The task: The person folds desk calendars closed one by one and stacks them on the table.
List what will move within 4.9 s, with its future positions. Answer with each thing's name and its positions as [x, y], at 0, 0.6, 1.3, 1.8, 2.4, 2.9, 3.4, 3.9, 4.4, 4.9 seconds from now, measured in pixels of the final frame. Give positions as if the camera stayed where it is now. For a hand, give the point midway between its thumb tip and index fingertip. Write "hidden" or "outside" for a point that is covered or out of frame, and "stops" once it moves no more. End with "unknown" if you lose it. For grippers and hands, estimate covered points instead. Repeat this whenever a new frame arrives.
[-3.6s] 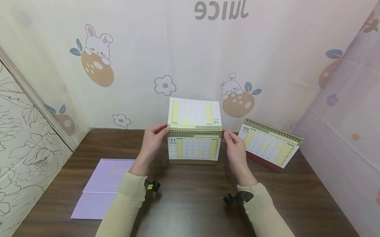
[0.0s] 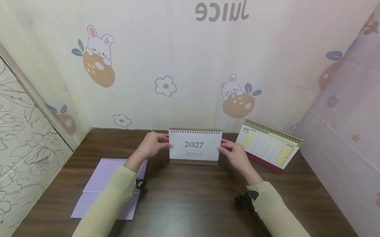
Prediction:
white desk calendar with tan base: [195, 147] [195, 147] [194, 145] [195, 147] [193, 169] [194, 176] [194, 176] [194, 172] [194, 170] [193, 176]
left hand: [177, 145] [176, 150] [176, 149] [174, 153] [170, 173] [171, 181] [169, 189] [169, 185] [170, 179] [171, 178]
right hand: [224, 147] [222, 156] [223, 153] [226, 156] [225, 179] [226, 187] [227, 191] [228, 187] stops

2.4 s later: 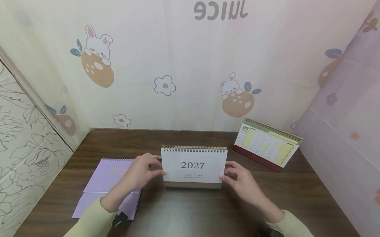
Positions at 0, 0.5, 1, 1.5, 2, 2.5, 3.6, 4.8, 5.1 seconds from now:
white desk calendar with tan base: [194, 168] [194, 176] [194, 176] [194, 171] [194, 170] [194, 175] [192, 186] stops
left hand: [171, 172] [171, 180] [170, 188] [169, 185] [170, 179] [171, 177] [173, 186] [193, 203] [192, 204]
right hand: [226, 178] [226, 186] [228, 190] [228, 186] [228, 183] [227, 184] [225, 193] [210, 203] [209, 206]

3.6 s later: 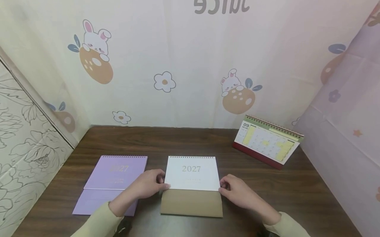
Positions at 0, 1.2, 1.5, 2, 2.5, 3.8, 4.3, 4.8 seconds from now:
left hand: [173, 184] [193, 200] [192, 201] [192, 201] [177, 187] [172, 183] [172, 182] [172, 176]
right hand: [225, 190] [209, 201] [209, 203] unknown

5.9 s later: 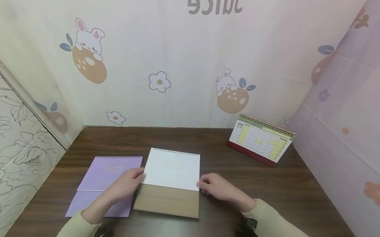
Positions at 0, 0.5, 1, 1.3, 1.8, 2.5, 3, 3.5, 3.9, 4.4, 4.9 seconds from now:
white desk calendar with tan base: [170, 181] [141, 179] [116, 182] [109, 184] [106, 188] stops
left hand: [153, 174] [126, 172] [97, 174] [90, 177] [91, 181] [109, 167] [171, 158] [215, 142] [232, 128] [247, 117] [247, 117]
right hand: [204, 189] [173, 186] [148, 187] [141, 190] [140, 193] [151, 186] [188, 170] [240, 158] [289, 150] [305, 140] [301, 139]

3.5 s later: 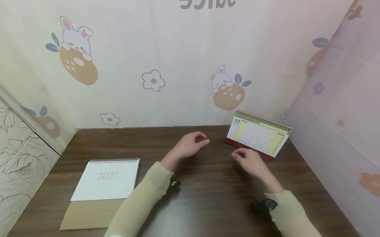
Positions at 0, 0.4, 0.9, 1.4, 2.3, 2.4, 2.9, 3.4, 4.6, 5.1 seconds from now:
left hand: [213, 140] [229, 126] [244, 113] stops
right hand: [239, 155] [286, 145] [302, 134] [298, 134] [298, 137] [298, 137] [300, 137] [299, 131] [301, 131] [298, 134]

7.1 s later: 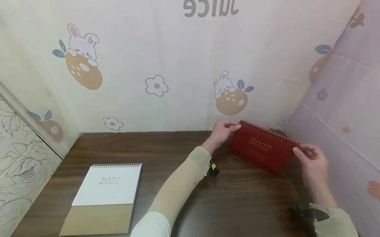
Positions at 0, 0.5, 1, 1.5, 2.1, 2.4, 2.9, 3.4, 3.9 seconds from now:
red desk calendar: [261, 147] [262, 148] [262, 146] [243, 142] [204, 149] [195, 154] [194, 158] stops
left hand: [247, 125] [246, 130] [245, 130] [225, 127] [183, 141] [174, 148] [174, 157] [175, 163] [174, 171]
right hand: [304, 148] [296, 152] [298, 150] [276, 146] [235, 144] [226, 149] [222, 153] [224, 164] [224, 169]

